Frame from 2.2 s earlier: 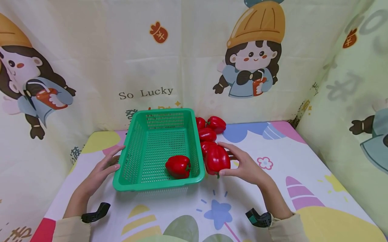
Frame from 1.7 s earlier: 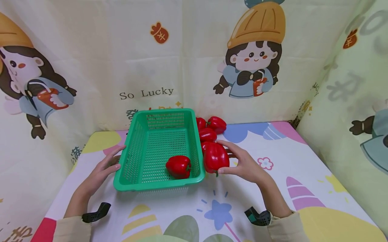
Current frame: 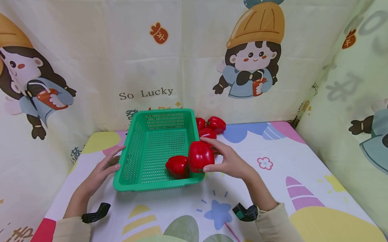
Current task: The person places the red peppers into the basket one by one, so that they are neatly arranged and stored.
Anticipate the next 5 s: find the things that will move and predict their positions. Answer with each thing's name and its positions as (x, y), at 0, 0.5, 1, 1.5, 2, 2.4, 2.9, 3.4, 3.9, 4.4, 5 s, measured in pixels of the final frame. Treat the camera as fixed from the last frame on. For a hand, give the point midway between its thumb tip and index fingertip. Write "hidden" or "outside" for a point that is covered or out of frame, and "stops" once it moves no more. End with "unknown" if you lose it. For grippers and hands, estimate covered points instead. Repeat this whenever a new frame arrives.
red bell pepper: (201, 157) (198, 157) (193, 158) (190, 159) (186, 159) (183, 160) (178, 161) (177, 162) (174, 162) (171, 164) (170, 165)
right hand: (202, 155) (198, 155) (193, 156) (190, 157) (186, 157) (183, 158) (179, 160) (176, 160) (172, 161) (169, 162) (167, 161)

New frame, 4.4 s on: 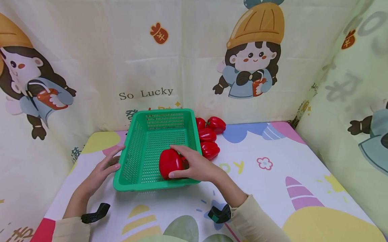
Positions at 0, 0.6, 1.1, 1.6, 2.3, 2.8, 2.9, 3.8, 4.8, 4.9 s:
red bell pepper: (171, 164) (169, 163) (168, 164) (155, 171) (178, 150) stops
right hand: (169, 162) (167, 161) (166, 161) (164, 163) (169, 160) (175, 156) (177, 155) (184, 151) (192, 146) (193, 145)

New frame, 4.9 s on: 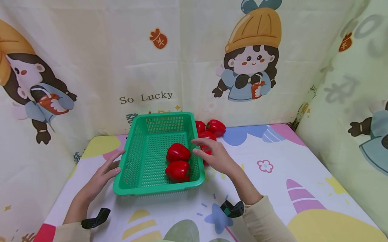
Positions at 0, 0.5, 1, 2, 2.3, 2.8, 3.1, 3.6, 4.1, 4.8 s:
right hand: (192, 148) (196, 147) (201, 145) (208, 146) (210, 147) (211, 150) stops

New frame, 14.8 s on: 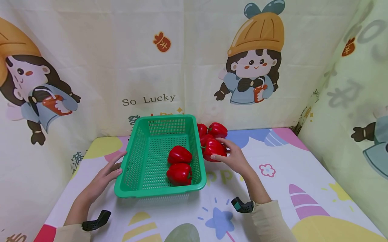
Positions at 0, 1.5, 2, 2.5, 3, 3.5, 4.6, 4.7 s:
red bell pepper: (215, 151) (216, 148) (217, 148) (216, 147) (215, 146) (215, 145) (213, 142) (212, 142)
right hand: (213, 148) (216, 146) (216, 146) (215, 145) (214, 145) (215, 143) (212, 140) (212, 140)

